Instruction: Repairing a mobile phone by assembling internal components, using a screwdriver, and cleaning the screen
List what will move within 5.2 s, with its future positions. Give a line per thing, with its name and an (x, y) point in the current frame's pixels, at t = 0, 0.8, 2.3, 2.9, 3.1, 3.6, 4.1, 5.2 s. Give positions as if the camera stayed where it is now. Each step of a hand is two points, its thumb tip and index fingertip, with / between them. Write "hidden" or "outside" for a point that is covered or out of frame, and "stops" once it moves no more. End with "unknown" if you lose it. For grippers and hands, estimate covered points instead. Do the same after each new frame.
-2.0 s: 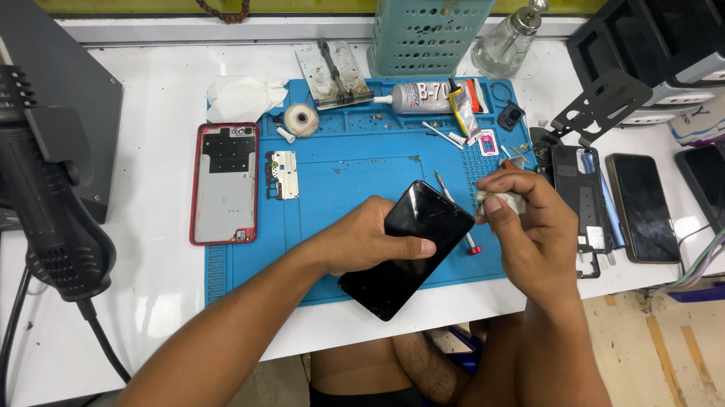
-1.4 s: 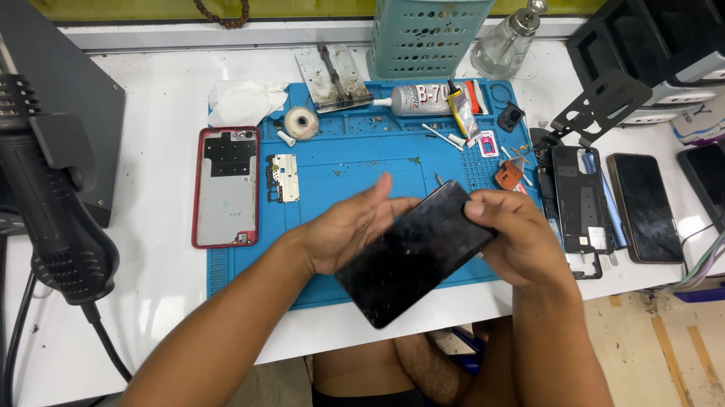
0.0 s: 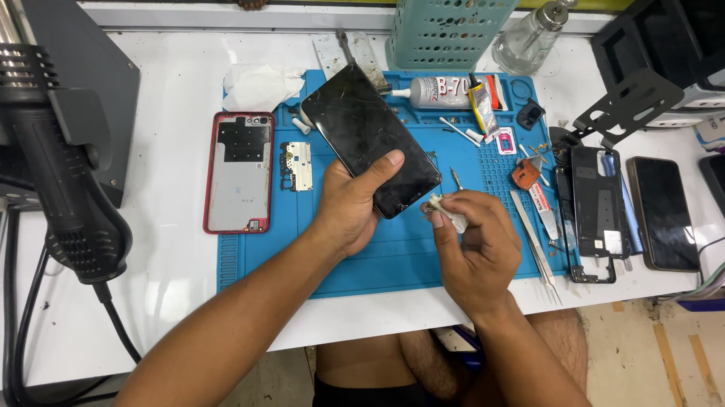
black smartphone with exposed battery: (370, 139) (379, 148) (394, 159) (414, 177) (419, 182) (413, 176) (420, 186) (428, 197)
small crumpled white tissue wad: (445, 214) (415, 218) (471, 218) (474, 221) (485, 212) (480, 238) (475, 226) (484, 225)
left hand: (400, 153)/(398, 142) (407, 160)/(404, 151) (434, 189)/(428, 165) (438, 211)/(439, 189) (445, 214)/(446, 193) (441, 210)/(443, 185) (443, 216)/(447, 192) (448, 227)/(453, 205)
right hand: (438, 212)/(445, 201) (416, 225)/(413, 225) (459, 219)/(461, 209) (461, 213)/(464, 212) (473, 205)/(479, 201) (463, 242)/(474, 231) (455, 221)/(468, 217) (462, 216)/(476, 217)

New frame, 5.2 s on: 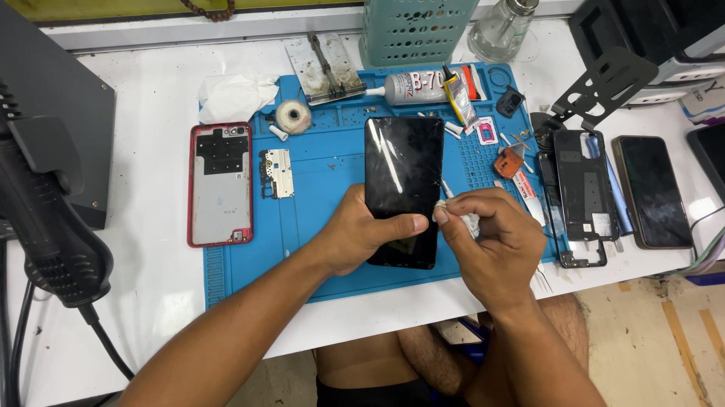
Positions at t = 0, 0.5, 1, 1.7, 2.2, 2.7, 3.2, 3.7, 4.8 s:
black smartphone with exposed battery: (403, 192) (412, 202) (419, 213) (427, 222) (419, 213) (411, 205) (392, 185) (391, 183) (430, 220)
small crumpled white tissue wad: (459, 216) (469, 206) (487, 195) (506, 185) (487, 192) (469, 206) (447, 231) (444, 231) (532, 192)
left hand: (425, 220)/(429, 197) (436, 237)/(443, 216) (438, 246)/(442, 237) (442, 254)/(425, 255) (432, 240)/(425, 237) (426, 234)/(427, 222) (409, 211)/(410, 197) (409, 211)/(411, 195) (434, 255)/(413, 251)
right hand: (437, 209)/(450, 209) (451, 197)/(466, 199) (467, 188)/(483, 189) (494, 172)/(508, 177) (464, 187)/(482, 186) (449, 204)/(464, 202) (427, 230)/(436, 224) (425, 226)/(433, 222) (518, 180)/(533, 184)

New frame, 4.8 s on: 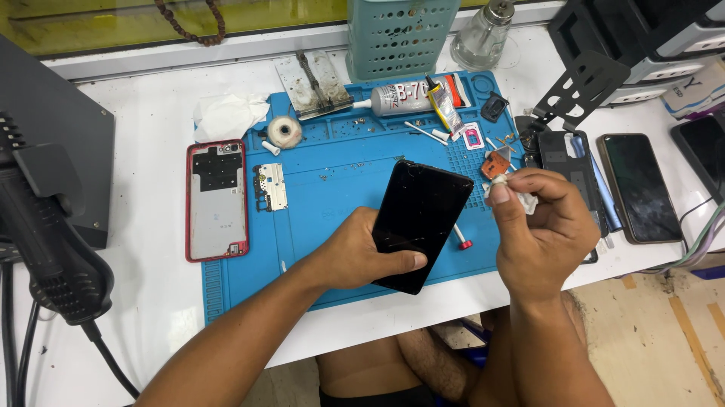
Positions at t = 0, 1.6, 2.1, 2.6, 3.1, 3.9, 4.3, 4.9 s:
black smartphone with exposed battery: (418, 226) (382, 201) (382, 192) (381, 185) (385, 196) (408, 218) (406, 218) (395, 225)
small crumpled white tissue wad: (514, 194) (483, 97) (479, 105) stops
left hand: (424, 260)/(404, 257) (405, 219)/(395, 224) (403, 215)/(394, 212) (399, 211)/(395, 208) (396, 222)/(379, 226) (352, 182)/(343, 142) (343, 173)/(365, 169) (382, 211)/(397, 192)
right hand: (499, 184)/(514, 187) (495, 108)/(486, 87) (402, 397)/(384, 406) outside (497, 247)/(482, 240) (429, 241)/(420, 227) (421, 245)/(418, 226) (408, 248)/(405, 233)

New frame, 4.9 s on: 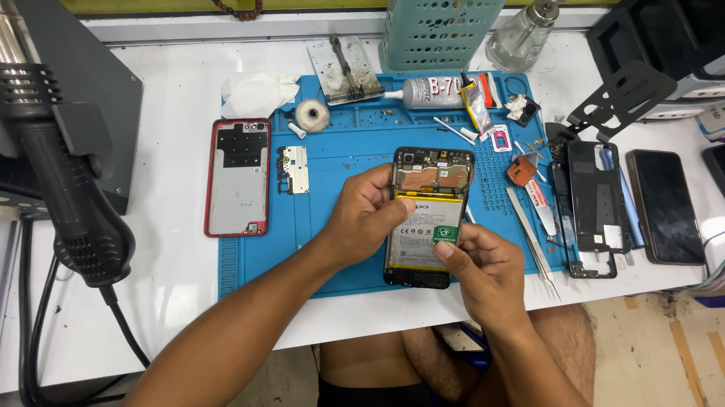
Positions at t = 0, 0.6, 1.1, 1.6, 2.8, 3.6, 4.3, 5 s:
black smartphone with exposed battery: (427, 217) (424, 219) (427, 219) (430, 221) (436, 228) (429, 232) stops
left hand: (418, 201)/(434, 183) (433, 221)/(450, 221) (441, 224)/(457, 221) (443, 219)/(458, 220) (442, 225)/(464, 228) (433, 233)/(455, 233) (437, 238)/(452, 229) (434, 210)/(452, 216)
right hand: (436, 241)/(434, 227) (457, 207)/(483, 191) (470, 205)/(487, 191) (479, 214)/(485, 190) (477, 221)/(484, 204) (470, 223)/(484, 205) (464, 230)/(478, 210) (470, 230)/(480, 220)

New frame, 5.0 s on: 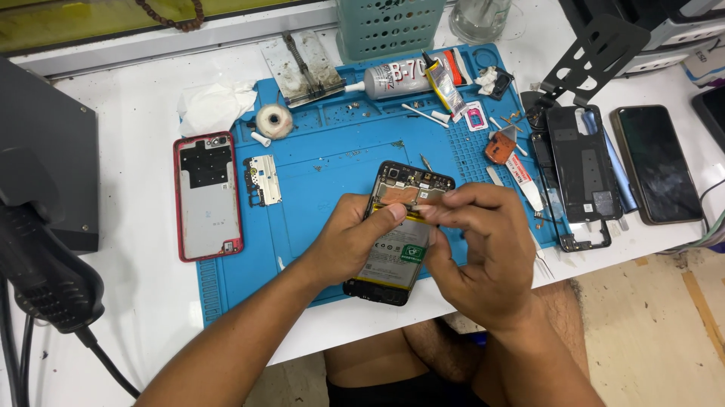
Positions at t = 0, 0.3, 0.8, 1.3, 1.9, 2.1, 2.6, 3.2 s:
black smartphone with exposed battery: (400, 233) (397, 231) (399, 231) (397, 230) (392, 224) (392, 224) (386, 220) (378, 221)
left hand: (401, 207)/(423, 209) (399, 210)/(424, 202) (400, 215)/(423, 202) (398, 217)/(422, 207) (399, 206)/(419, 188) (399, 204)/(418, 189) (400, 201)/(411, 188) (394, 198)/(399, 191)
right hand: (437, 225)/(444, 215) (437, 226)/(431, 207) (436, 230)/(423, 214) (450, 230)/(417, 223) (449, 236)/(411, 211) (448, 238)/(413, 213) (463, 236)/(459, 207) (525, 247)/(530, 251)

